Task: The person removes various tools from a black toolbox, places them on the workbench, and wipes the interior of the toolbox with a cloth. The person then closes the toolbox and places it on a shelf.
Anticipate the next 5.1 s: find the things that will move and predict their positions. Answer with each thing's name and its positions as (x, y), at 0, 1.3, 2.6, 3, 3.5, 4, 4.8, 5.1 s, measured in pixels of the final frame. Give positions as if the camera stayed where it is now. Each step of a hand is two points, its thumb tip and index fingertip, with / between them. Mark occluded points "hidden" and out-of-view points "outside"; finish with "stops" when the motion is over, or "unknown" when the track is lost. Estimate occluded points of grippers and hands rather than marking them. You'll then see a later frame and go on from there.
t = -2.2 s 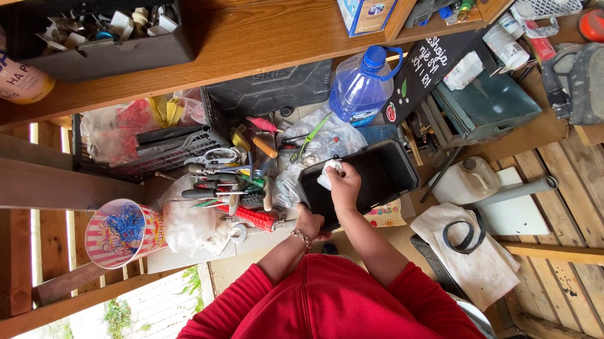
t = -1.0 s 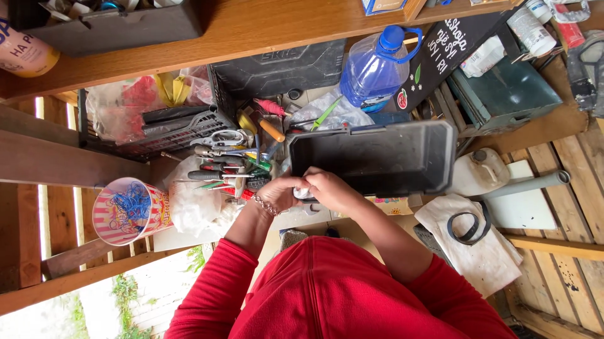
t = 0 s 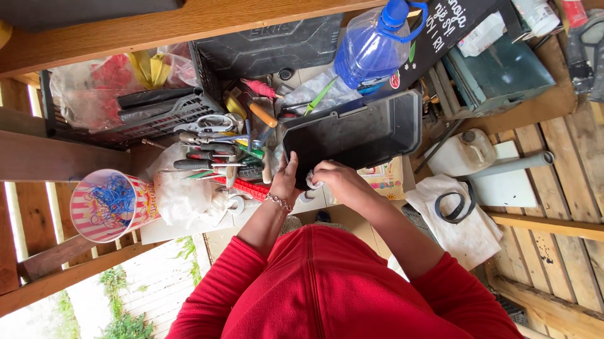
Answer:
black plastic toolbox: (351, 137) (345, 149) (340, 158) (330, 163) outside outside (208, 225) (318, 167)
white wet wipe cloth: (312, 179) (355, 169) (367, 162) (406, 164) (296, 173) (277, 205) (327, 153) (345, 93)
left hand: (296, 147)/(285, 150) (303, 163)/(289, 139) (305, 177)/(283, 165) (286, 181)/(270, 167) outside outside (173, 308)/(131, 284) (258, 205)/(214, 179)
right hand: (327, 180)/(315, 185) (353, 180)/(343, 172) (375, 170)/(365, 157) (417, 169)/(413, 148) (302, 166)/(295, 157) (282, 196)/(269, 186) (340, 154)/(338, 143) (350, 112)/(351, 84)

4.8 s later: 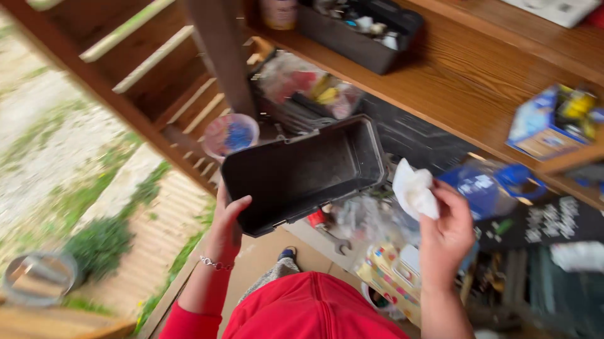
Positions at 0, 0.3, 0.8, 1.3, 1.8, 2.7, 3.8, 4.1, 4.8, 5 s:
black plastic toolbox: (304, 174) (396, 200) (457, 227) (452, 218) (459, 240) (443, 240) (438, 245) (433, 222) (437, 220) (428, 208)
white wet wipe cloth: (414, 190) (444, 178) (437, 201) (454, 211) (404, 187) (390, 186) (363, 194) (352, 201) (388, 203) (398, 203)
left hand: (248, 196)/(234, 167) (345, 186)/(326, 157) (402, 209)/(391, 166) (393, 186)/(388, 157) (394, 188)/(398, 169) (389, 189)/(392, 161) (375, 175)/(380, 161) (373, 167)/(378, 149) (389, 182)/(394, 145) (379, 175)/(383, 137)
right hand: (421, 198)/(428, 189) (438, 193)/(454, 175) (423, 210)/(443, 204) (434, 230)/(461, 204) (386, 204)/(388, 203) (389, 178)/(388, 161) (366, 196)/(358, 194) (360, 193)/(359, 189) (367, 186)/(365, 183) (401, 210)/(394, 206)

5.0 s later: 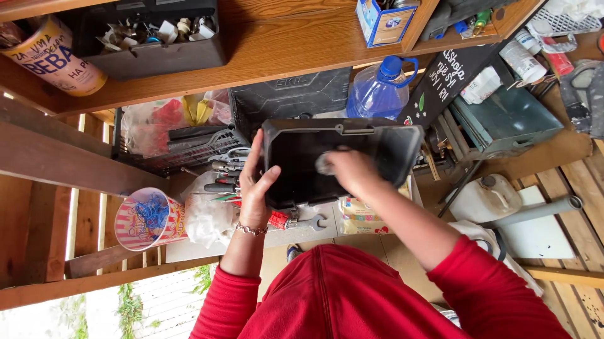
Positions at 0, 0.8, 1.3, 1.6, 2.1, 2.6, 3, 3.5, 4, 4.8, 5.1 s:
black plastic toolbox: (340, 162) (330, 165) (366, 162) (358, 158) (349, 152) (356, 157) (333, 157) (333, 155) (324, 148) (309, 147) (308, 154)
white wet wipe cloth: (326, 164) (347, 174) (325, 150) (309, 133) (355, 117) (325, 127) (335, 143) (359, 123) (375, 107) (366, 153) (356, 179)
left hand: (280, 169)/(260, 131) (266, 162)/(253, 136) (294, 150)/(289, 135) (292, 150)/(285, 139) (294, 153)/(280, 135) (298, 153)/(280, 140) (284, 152)/(265, 139) (279, 161)/(261, 143) (272, 158)/(254, 136) (272, 157)/(234, 127) (272, 158)/(231, 123)
right hand: (331, 168)/(325, 168) (350, 175)/(348, 174) (306, 162)/(301, 159) (303, 162)/(303, 157) (343, 137)/(345, 135) (330, 136)/(326, 127) (342, 144)/(342, 143) (370, 127)/(364, 115) (385, 116)/(383, 101) (380, 155)/(379, 154) (368, 181)/(366, 185)

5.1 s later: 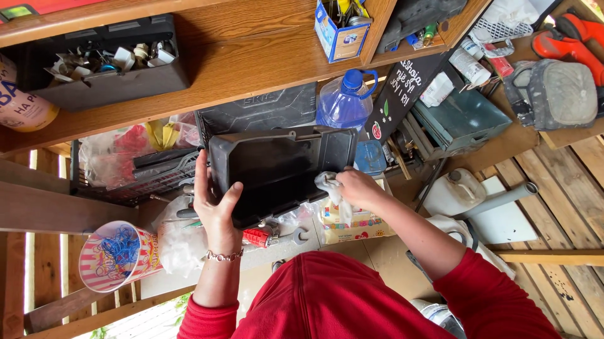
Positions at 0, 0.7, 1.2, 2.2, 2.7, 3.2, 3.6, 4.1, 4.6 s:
black plastic toolbox: (281, 174) (323, 197) (328, 203) (334, 208) (334, 203) (338, 205) (336, 205) (344, 201) (353, 193)
white wet wipe cloth: (332, 190) (315, 192) (336, 200) (337, 204) (329, 196) (335, 199) (341, 204) (349, 196) (359, 186)
left hand: (245, 182)/(199, 150) (295, 196)/(269, 182) (311, 205)/(283, 182) (317, 209)/(289, 185) (314, 202)/(285, 182) (325, 210)/(297, 184) (325, 208)/(296, 183) (336, 199)/(304, 177) (344, 193)/(312, 169)
right hand: (344, 192)/(342, 195) (324, 200)/(315, 193) (335, 207)/(336, 192) (342, 210)/(350, 197) (328, 212)/(322, 208) (334, 205)/(334, 195) (330, 212)/(343, 203) (325, 205)/(324, 202) (365, 194)/(356, 188)

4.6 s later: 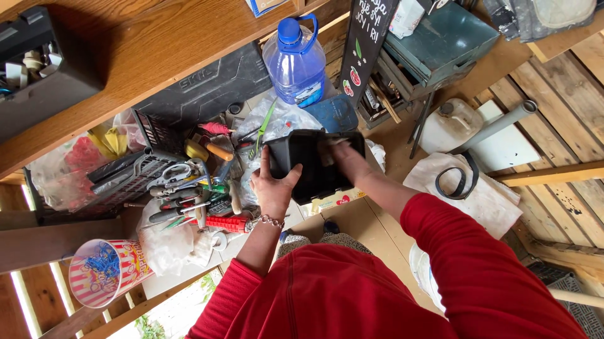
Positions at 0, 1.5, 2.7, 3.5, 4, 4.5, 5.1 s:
black plastic toolbox: (313, 165) (307, 164) (315, 181) (310, 184) (306, 174) (298, 165) (284, 174)
white wet wipe cloth: (328, 151) (322, 161) (365, 184) (318, 193) (303, 213) (316, 212) (358, 144)
left hand: (302, 168)/(265, 149) (301, 158)/(260, 145) (312, 187)/(276, 153) (300, 193)/(264, 162) (292, 178)/(257, 158) (263, 167)/(245, 160) (274, 151)/(257, 166)
right hand: (337, 158)/(327, 153) (316, 174)/(316, 165) (366, 192)/(365, 191) (325, 200)/(326, 202) (310, 204)/(295, 201) (326, 203)/(316, 204) (366, 152)/(358, 146)

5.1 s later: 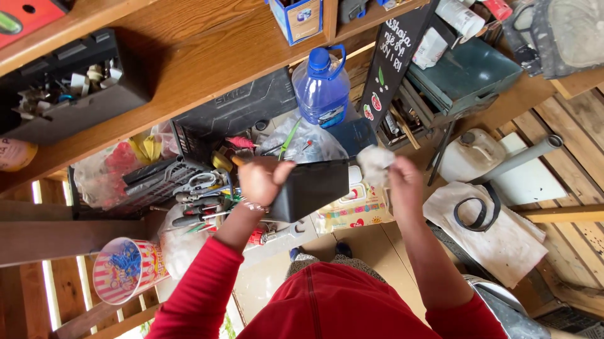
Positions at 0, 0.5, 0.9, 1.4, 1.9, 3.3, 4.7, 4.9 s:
black plastic toolbox: (302, 188) (289, 190) (280, 174) (282, 169) (276, 193) (316, 189) (308, 171) (300, 183)
white wet wipe cloth: (375, 165) (326, 140) (255, 174) (222, 214) (319, 150) (303, 165) (301, 155) (302, 134)
left hand: (295, 166)/(277, 179) (213, 186)/(239, 199) (169, 199)/(206, 211) (167, 206)/(210, 216) (187, 203)/(218, 212) (297, 143)/(305, 152) (295, 150)/(300, 169) (293, 118)/(300, 140)
right hand: (383, 173)/(375, 166) (328, 159)/(323, 136) (267, 235)/(250, 184) (241, 247)/(226, 214) (337, 132)/(328, 125) (311, 171)/(299, 157) (313, 160)/(301, 150) (301, 150)/(290, 137)

